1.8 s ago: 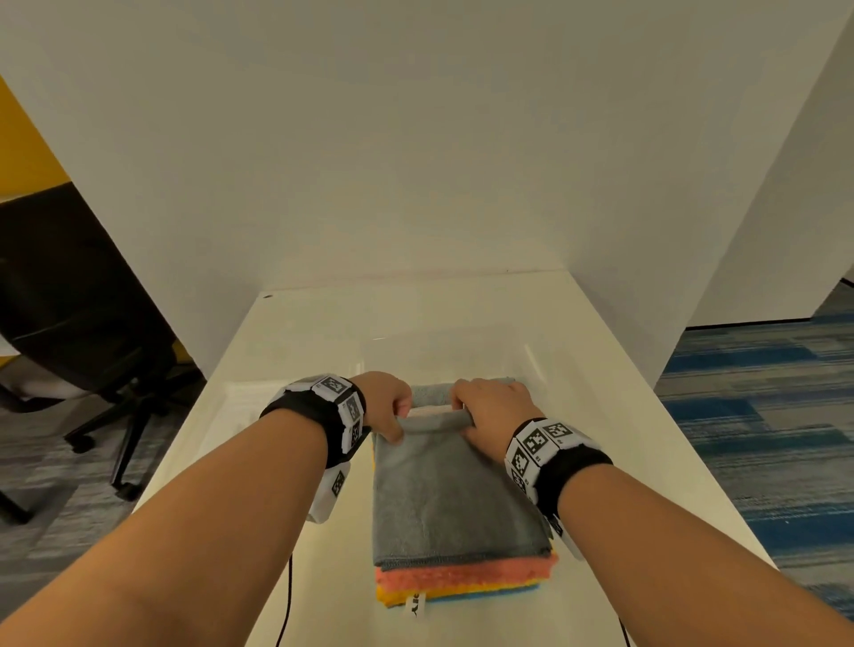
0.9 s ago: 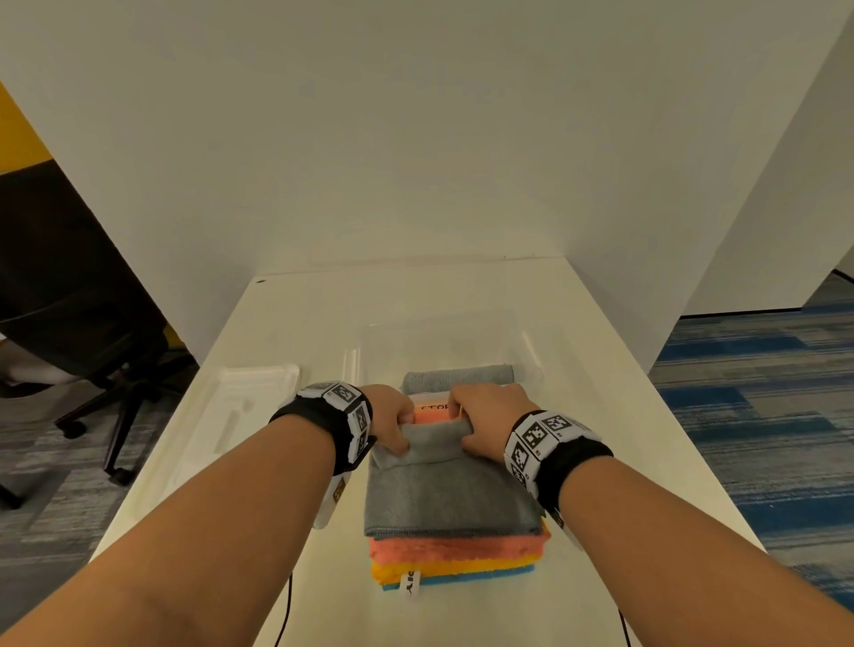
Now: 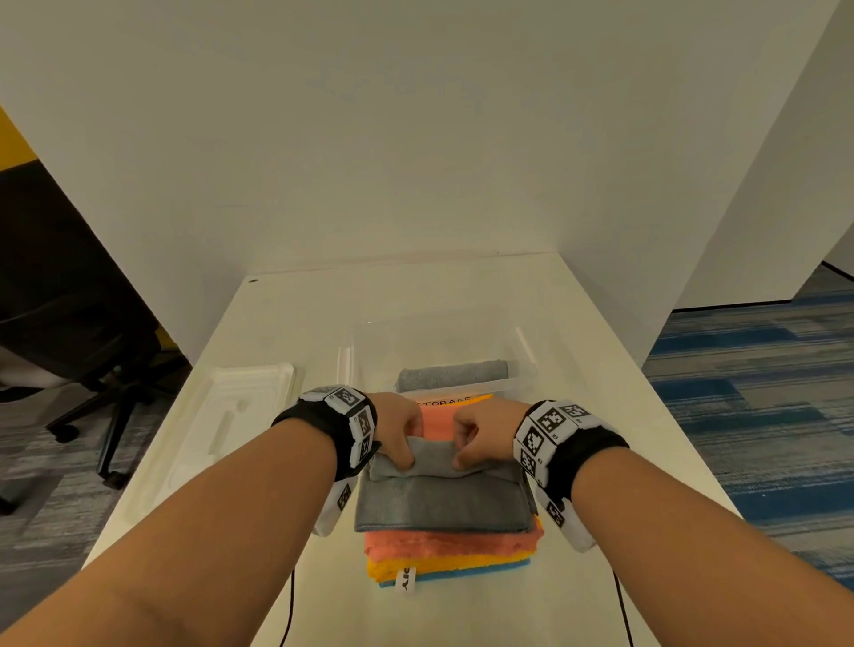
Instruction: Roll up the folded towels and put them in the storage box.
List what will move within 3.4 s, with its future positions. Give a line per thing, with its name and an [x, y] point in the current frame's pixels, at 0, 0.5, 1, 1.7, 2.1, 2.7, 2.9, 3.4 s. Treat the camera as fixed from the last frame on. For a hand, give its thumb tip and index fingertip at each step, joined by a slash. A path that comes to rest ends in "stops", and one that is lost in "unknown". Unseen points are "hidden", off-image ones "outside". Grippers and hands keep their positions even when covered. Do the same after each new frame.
gray towel: [444, 486] [436, 462] [430, 453] [431, 450] [432, 444] [447, 408] [456, 371] [468, 330]
left hand: [408, 463]/[417, 443] [403, 466]/[415, 441] [450, 435]/[418, 433] [420, 478]/[418, 442] [417, 470]/[416, 447] [421, 435]/[425, 404] [426, 394]/[434, 367] [434, 344]/[437, 330]
right hand: [451, 467]/[460, 448] [459, 454]/[451, 430] [474, 427]/[442, 410] [457, 445]/[453, 428] [450, 460]/[450, 428] [471, 425]/[474, 406] [481, 383]/[487, 365] [498, 341]/[501, 310]

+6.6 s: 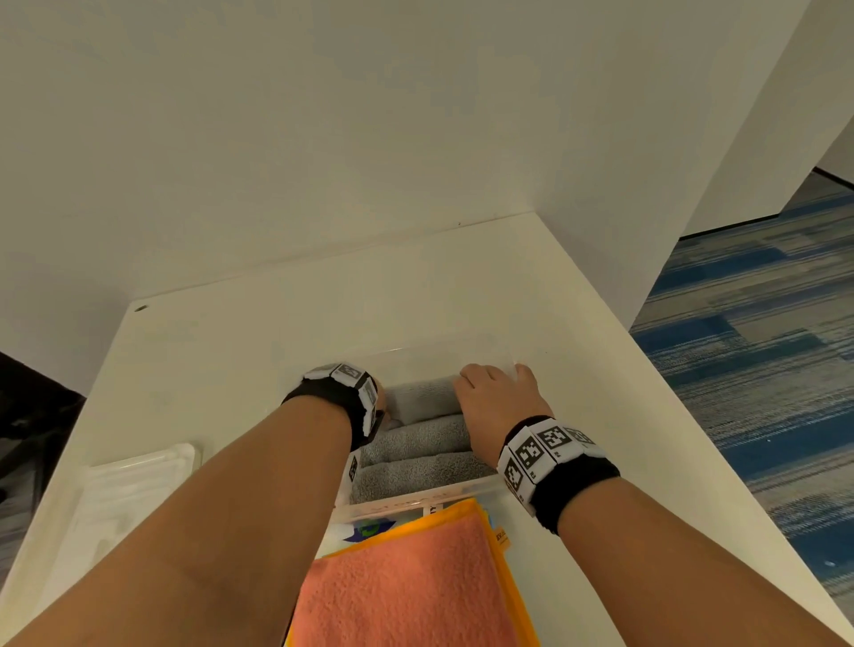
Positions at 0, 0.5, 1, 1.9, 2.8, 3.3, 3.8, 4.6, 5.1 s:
gray towel: [430, 399] [424, 403] [355, 517] hidden hidden hidden hidden hidden hidden
coral pink towel: [407, 594] [407, 594] [407, 594] [423, 597] [421, 615] [417, 612] [416, 545] [406, 563] [401, 565]
right hand: [478, 418]/[455, 379] [476, 418]/[462, 386] [438, 426]/[427, 400] [417, 578]/[412, 553] [412, 621]/[430, 632] outside/[361, 572] [405, 579]/[435, 512] [449, 616]/[483, 575] outside/[482, 624]

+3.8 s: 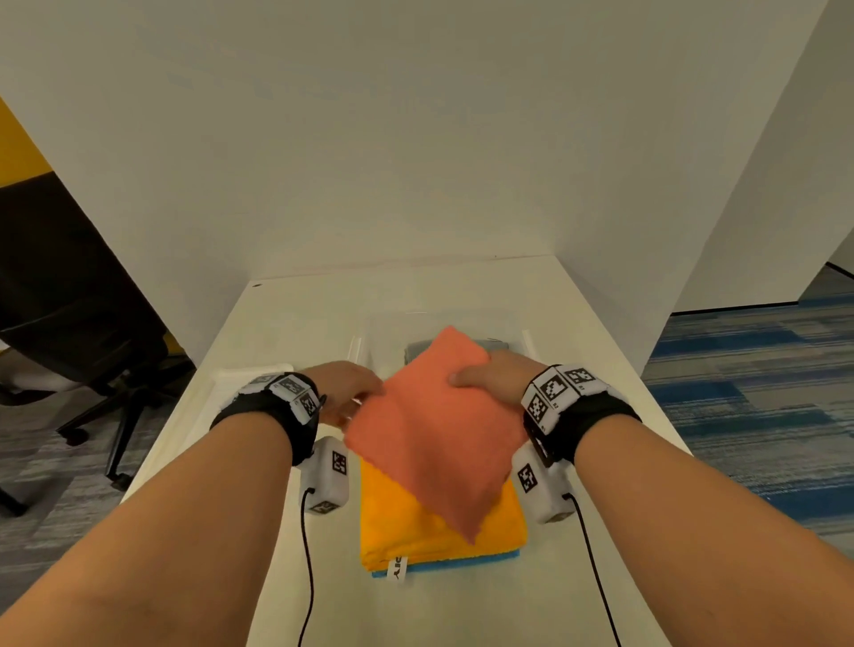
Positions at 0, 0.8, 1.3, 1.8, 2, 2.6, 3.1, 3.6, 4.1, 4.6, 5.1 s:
coral pink towel: [440, 431] [430, 452] [426, 454] [421, 455] [422, 456] [429, 459] [435, 460] [432, 465] [432, 476] [437, 486] [432, 480]
left hand: [384, 392]/[387, 399] [390, 408]/[379, 407] [378, 445]/[363, 407] [366, 453]/[347, 433] [367, 443]/[350, 430] [379, 470]/[359, 445] [382, 466]/[369, 451] [385, 403]/[375, 388] [369, 430]/[371, 405] [398, 443]/[383, 437] [389, 458]/[401, 427]
right hand: [446, 375]/[462, 371] [462, 424]/[483, 427] [463, 442]/[480, 436] [463, 464]/[485, 462] [464, 473]/[480, 473] [474, 480]/[500, 480] [495, 491]/[526, 477] [466, 407]/[468, 394] [452, 419]/[441, 397] [444, 439]/[460, 437] [449, 442]/[448, 424]

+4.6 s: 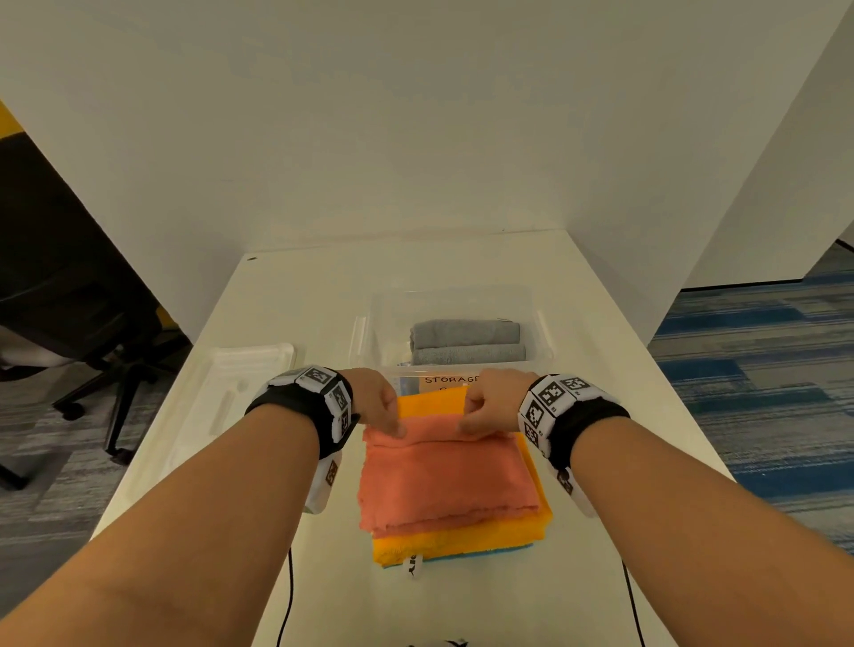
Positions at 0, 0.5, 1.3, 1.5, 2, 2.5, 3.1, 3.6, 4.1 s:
coral pink towel: [444, 470] [439, 465] [437, 467] [438, 470] [438, 470] [437, 469] [429, 453] [430, 430] [431, 420]
left hand: [408, 432]/[393, 426] [398, 447]/[410, 414] [406, 448]/[401, 411] [413, 465]/[415, 428] [428, 464]/[416, 449] [425, 482]/[418, 447] [426, 468]/[422, 441] [419, 446]/[418, 414] [420, 427]/[417, 404]
right hand: [457, 428]/[473, 424] [461, 431]/[460, 411] [454, 438]/[456, 419] [457, 447]/[449, 420] [454, 450]/[450, 429] [454, 461]/[441, 425] [449, 458]/[448, 436] [442, 425]/[450, 423] [442, 441]/[446, 416]

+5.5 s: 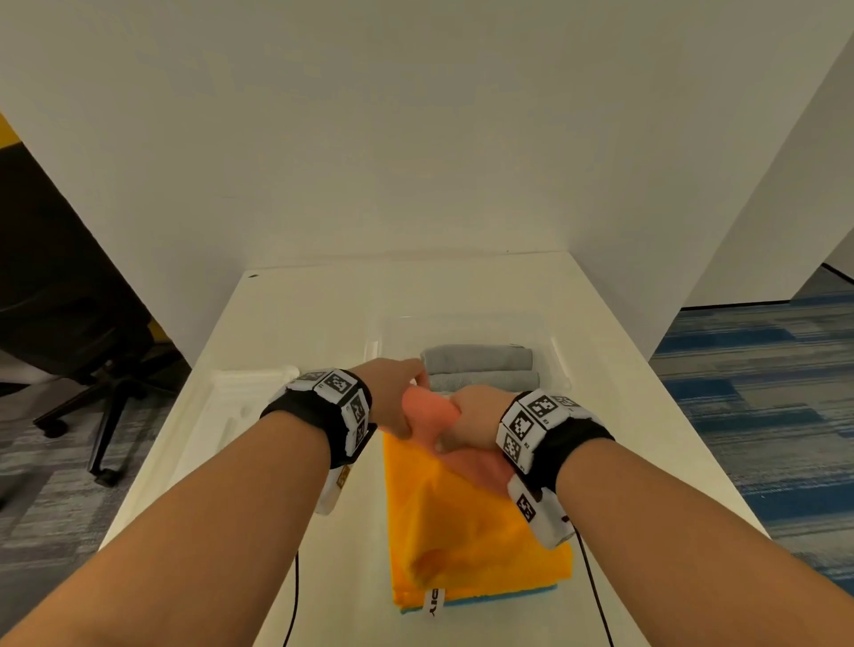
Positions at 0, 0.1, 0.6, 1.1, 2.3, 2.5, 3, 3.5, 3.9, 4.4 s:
coral pink towel: [450, 432] [451, 407] [457, 321] [408, 348] [405, 387] [406, 390] [404, 400] [400, 398] [399, 404] [399, 405]
left hand: [408, 432]/[425, 384] [393, 403]/[404, 356] [392, 400]/[384, 383] [411, 312]/[383, 297] [417, 350]/[426, 342] [403, 361]/[420, 363] [397, 384]/[395, 373] [400, 357]/[391, 358] [425, 366]/[401, 370] [445, 366]/[411, 374]
right hand: [430, 445]/[445, 432] [434, 416]/[449, 408] [444, 313]/[459, 310] [392, 342]/[412, 341] [399, 404]/[418, 402] [399, 406]/[420, 409] [392, 413]/[413, 417] [390, 415]/[426, 409] [390, 416]/[423, 427] [392, 413]/[424, 414]

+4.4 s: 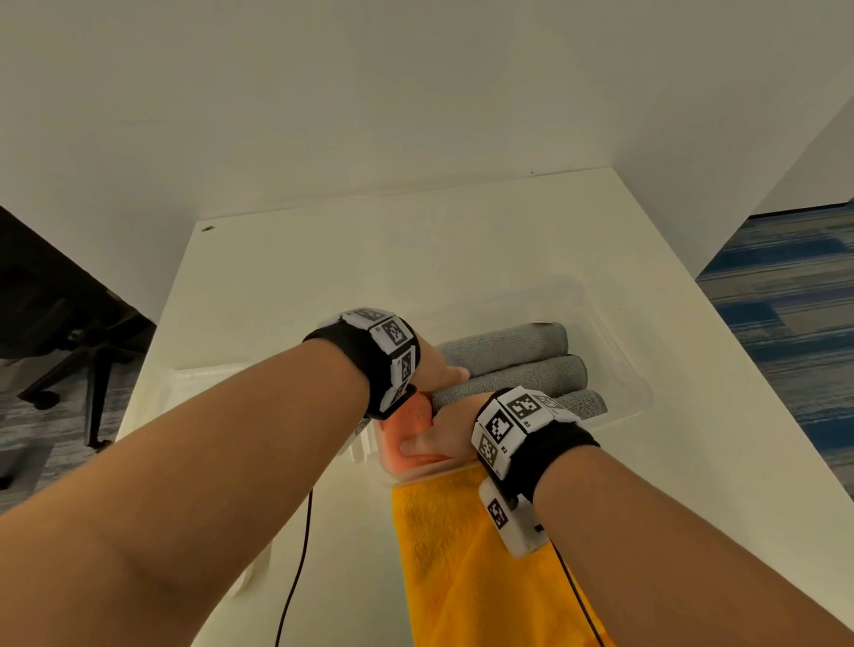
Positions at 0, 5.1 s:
left hand: [467, 369]/[420, 372] [350, 333]/[345, 346]
right hand: [399, 442]/[441, 424] [408, 426]/[430, 433]

